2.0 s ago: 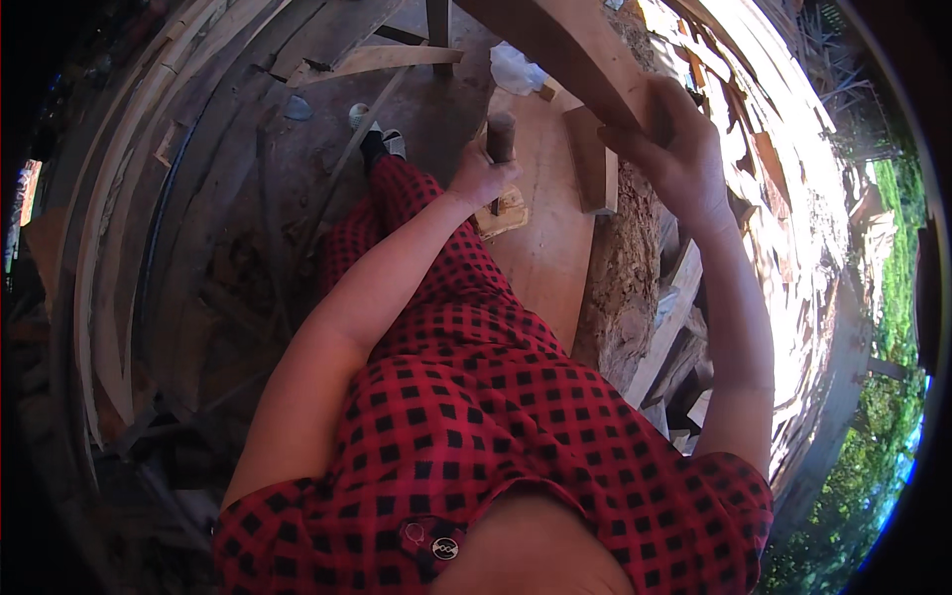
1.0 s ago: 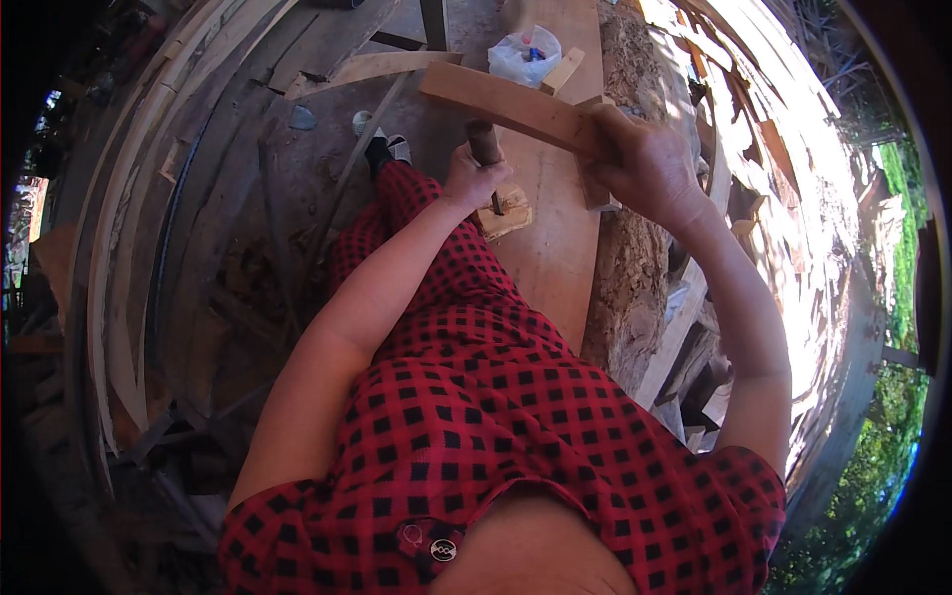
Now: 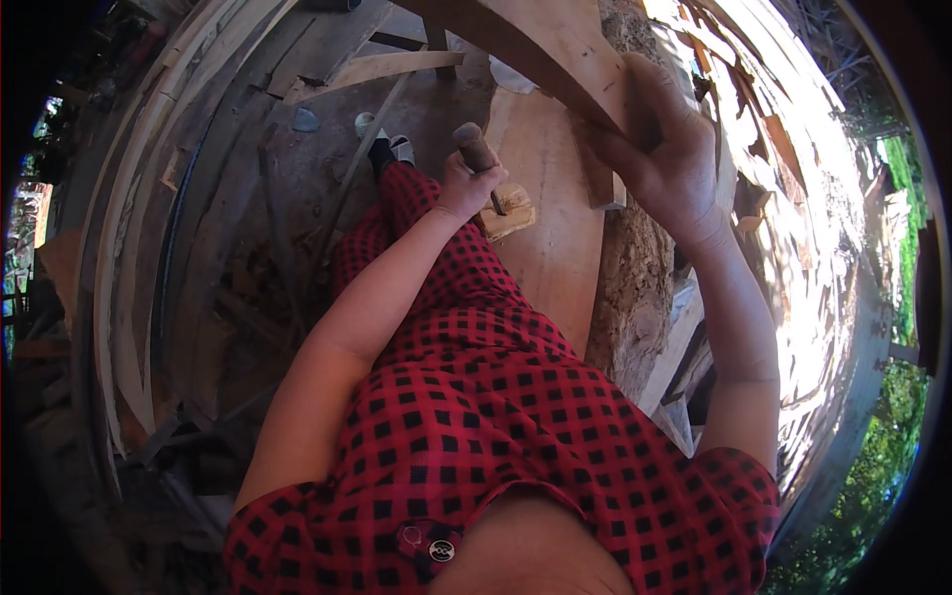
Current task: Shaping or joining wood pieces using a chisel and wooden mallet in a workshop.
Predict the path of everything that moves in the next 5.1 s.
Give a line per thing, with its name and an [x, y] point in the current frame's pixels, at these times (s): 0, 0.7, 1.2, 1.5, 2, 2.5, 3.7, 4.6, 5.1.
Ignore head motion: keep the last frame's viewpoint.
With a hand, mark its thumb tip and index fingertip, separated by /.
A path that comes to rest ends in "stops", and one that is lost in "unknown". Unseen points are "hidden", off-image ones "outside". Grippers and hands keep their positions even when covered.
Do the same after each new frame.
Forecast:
wooden-handled chisel: [480, 161] [470, 174] [459, 231] [430, 187] [461, 182] [474, 173] [491, 183] [492, 176] [486, 187]
tapered wooden mallet block: [547, 55] [536, 144] [542, 202] [539, 202] [545, 200] [546, 196] [535, 157] [556, 109] [539, 163]
left hand: [505, 173]/[495, 167] [494, 181]/[485, 175] [484, 235]/[477, 220] [466, 182]/[454, 177] [494, 180]/[482, 181] [504, 177]/[491, 176] [519, 183]/[502, 178] [518, 186]/[502, 179] [509, 185]/[500, 182]
right hand: [589, 147]/[603, 79] [567, 220]/[585, 177] [555, 253]/[577, 235] [556, 255]/[577, 237] [557, 253]/[575, 240] [561, 248]/[580, 231] [617, 218]/[624, 154] [618, 221]/[638, 155] [607, 228]/[615, 173]

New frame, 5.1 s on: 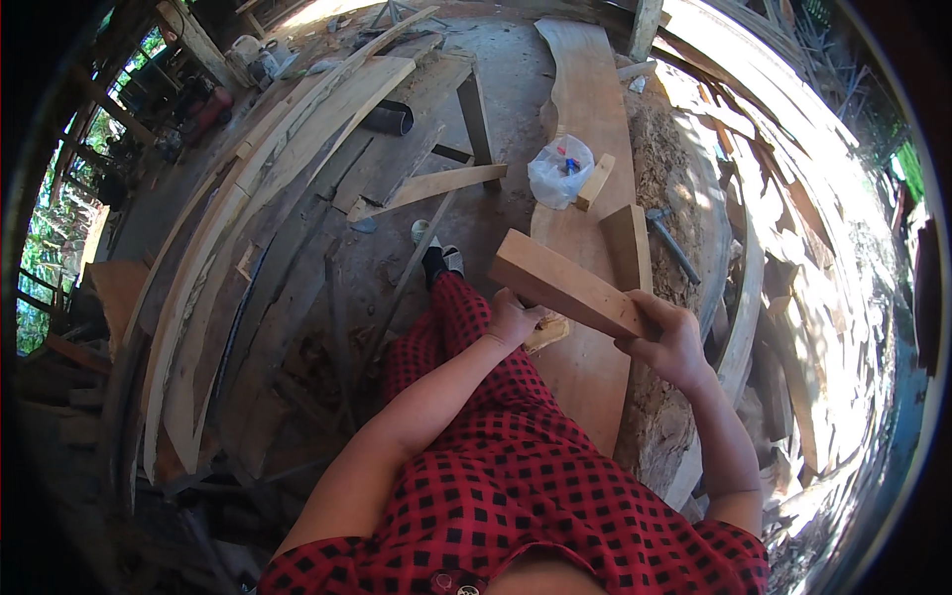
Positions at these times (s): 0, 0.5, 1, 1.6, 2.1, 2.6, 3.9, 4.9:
wooden-handled chisel: [527, 303] [491, 312] [484, 309] [516, 332] [520, 295] [522, 305] [504, 273] [549, 269]
tapered wooden mallet block: [568, 289] [567, 323] [568, 329] [565, 330] [565, 330] [560, 327] [572, 321] [610, 272]
left hand: [546, 302]/[539, 298] [521, 312]/[509, 308] [520, 319]/[511, 311] [540, 338]/[531, 313] [547, 298]/[536, 297] [548, 304]/[534, 303] [530, 270]/[520, 276] [568, 285]/[548, 278]
right hand: [627, 344]/[634, 293] [583, 372]/[600, 349] [575, 377]/[597, 353] [564, 379]/[596, 344] [566, 379]/[590, 350] [562, 379]/[587, 348] [572, 376]/[597, 339] [611, 343]/[619, 311]

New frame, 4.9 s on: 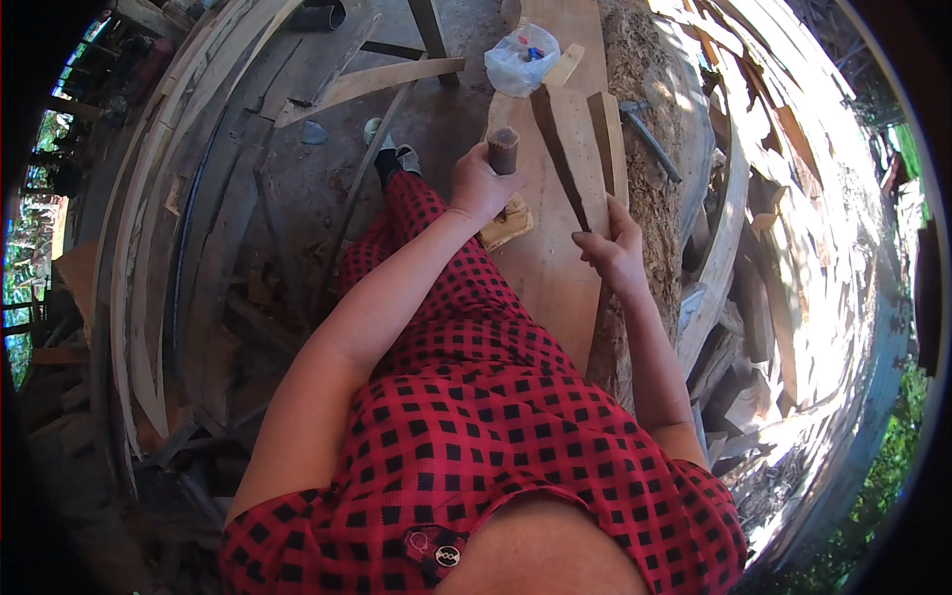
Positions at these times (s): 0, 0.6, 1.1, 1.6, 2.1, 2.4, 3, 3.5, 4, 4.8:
wooden-handled chisel: [503, 156] [511, 151] [515, 155] [512, 164] [512, 157] [506, 165] [413, 195] [480, 164] [493, 157] [497, 157]
tapered wooden mallet block: [574, 158] [658, 82] [556, 99] [547, 155] [547, 130] [546, 163] [540, 231] [579, 216] [612, 133] [554, 115]
left hand: [526, 173]/[503, 167] [531, 168]/[509, 160] [536, 172]/[519, 158] [537, 170]/[523, 153] [530, 172]/[517, 153] [526, 171]/[509, 164] [425, 177]/[418, 185] [504, 170]/[487, 170] [513, 169]/[498, 171] [517, 172]/[504, 162]
right hand: [578, 237]/[587, 201] [635, 200]/[658, 128] [621, 217]/[636, 141] [619, 236]/[613, 159] [602, 252]/[608, 176] [594, 256]/[608, 192] [553, 289]/[566, 275] [579, 286]/[588, 260] [599, 247]/[619, 200] [603, 223]/[624, 156]

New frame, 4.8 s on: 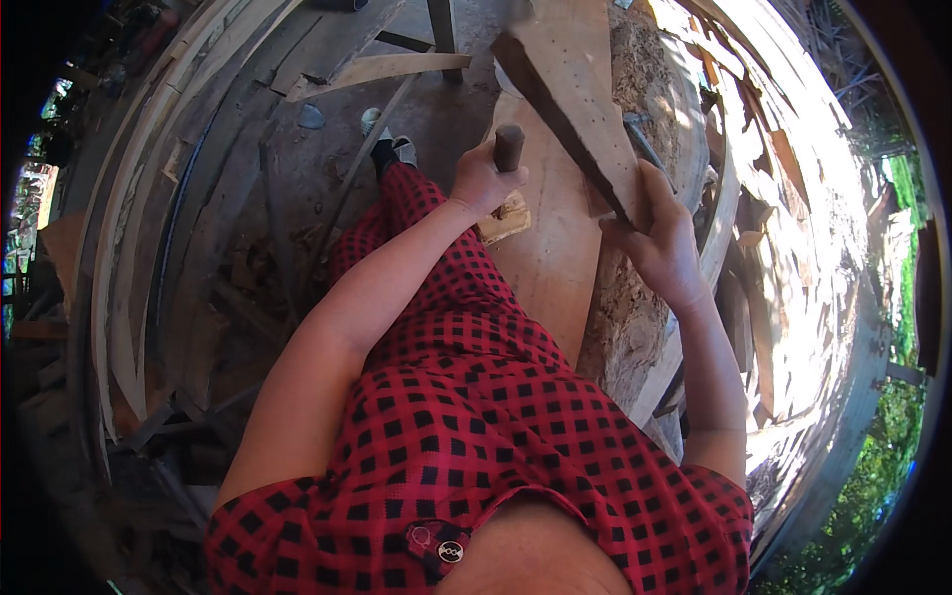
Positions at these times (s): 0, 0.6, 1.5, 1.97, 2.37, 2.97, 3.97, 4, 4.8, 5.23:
wooden-handled chisel: [506, 155] [436, 181] [491, 155] [509, 158] [520, 161] [500, 174] [488, 152] [488, 152] [503, 153] [506, 153]
tapered wooden mallet block: [574, 119] [560, 212] [568, 255] [638, 127] [630, 110] [551, 164] [597, 152] [595, 139] [562, 83] [559, 88]
left hand: [525, 171]/[512, 161] [462, 168]/[452, 174] [513, 173]/[503, 169] [523, 183]/[517, 174] [530, 190]/[531, 178] [516, 188]/[513, 177] [504, 173]/[500, 163] [506, 173]/[501, 163] [519, 175]/[514, 164] [524, 174]/[515, 168]
right hand: [611, 225]/[637, 164] [569, 282]/[582, 256] [570, 319]/[579, 302] [608, 239]/[643, 192] [628, 213]/[660, 154] [605, 248]/[615, 199] [612, 252]/[633, 205] [610, 246]/[631, 198] [615, 189]/[630, 144] [606, 194]/[622, 147]

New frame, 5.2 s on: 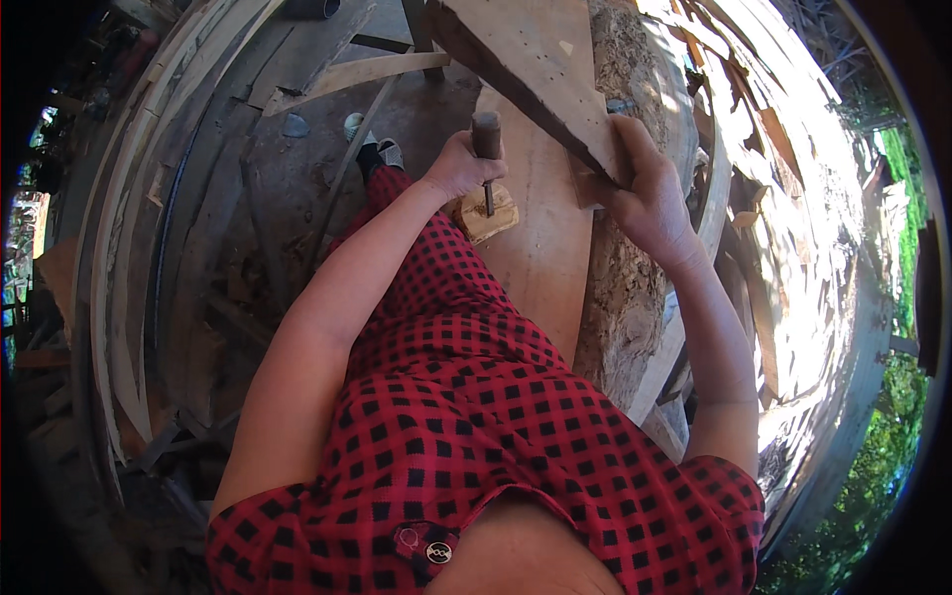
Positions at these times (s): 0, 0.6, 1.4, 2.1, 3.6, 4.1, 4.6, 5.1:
wooden-handled chisel: [486, 149] [492, 153] [444, 170] [451, 158] [493, 144] [486, 148] stops
tapered wooden mallet block: [533, 79] [524, 113] [539, 206] [527, 220] [597, 69] [566, 172] [544, 243] [544, 243]
left hand: [506, 169]/[496, 164] [506, 171]/[500, 164] [473, 181]/[461, 176] [482, 159]/[472, 168] [513, 165]/[497, 159] [506, 162]/[491, 162] stops
right hand: [589, 185]/[602, 135] [589, 196]/[608, 147] [553, 265]/[573, 251] [539, 277]/[556, 269] [597, 175]/[628, 130] [569, 247]/[593, 223] [628, 406]/[565, 270] unknown

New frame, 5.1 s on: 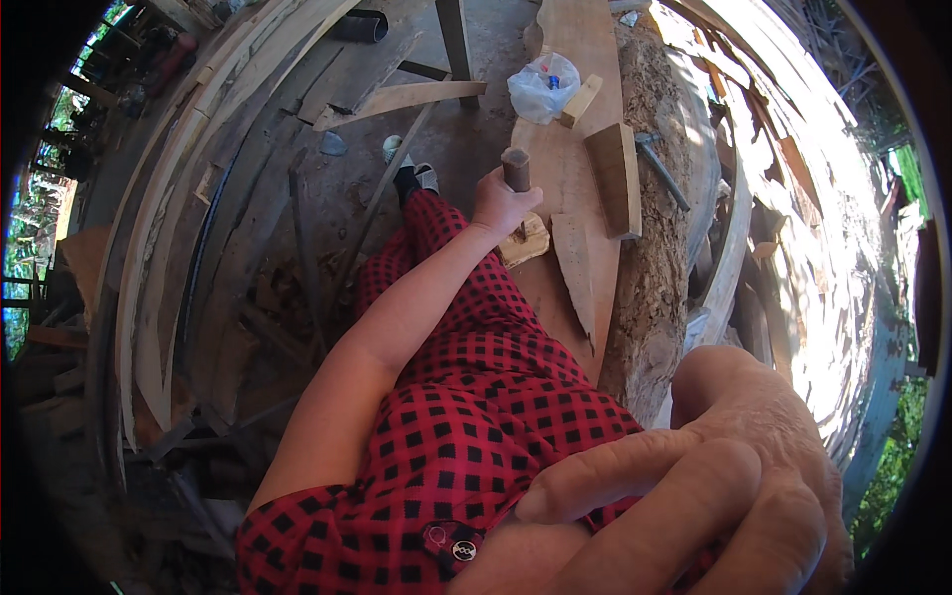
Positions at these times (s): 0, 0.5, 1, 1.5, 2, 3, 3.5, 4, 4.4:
wooden-handled chisel: [518, 176] [516, 177] [520, 177] [510, 177] [522, 178] [542, 182] [556, 183] stops
tapered wooden mallet block: [576, 269] [576, 269] [576, 269] [576, 269] [575, 264] [652, 158] [585, 174] stops
left hand: [538, 193]/[521, 191] [537, 194]/[521, 192] [538, 194]/[524, 192] [534, 194]/[518, 190] [540, 191]/[526, 191] [555, 195]/[538, 187] [560, 200]/[553, 188] stops
right hand: [892, 446]/[890, 412] [871, 493]/[869, 485] [866, 510]/[864, 510] [850, 525]/[835, 538] [576, 306]/[603, 271] [636, 253]/[662, 198] [642, 237]/[651, 180] [640, 246]/[647, 195] [638, 251]/[650, 199]

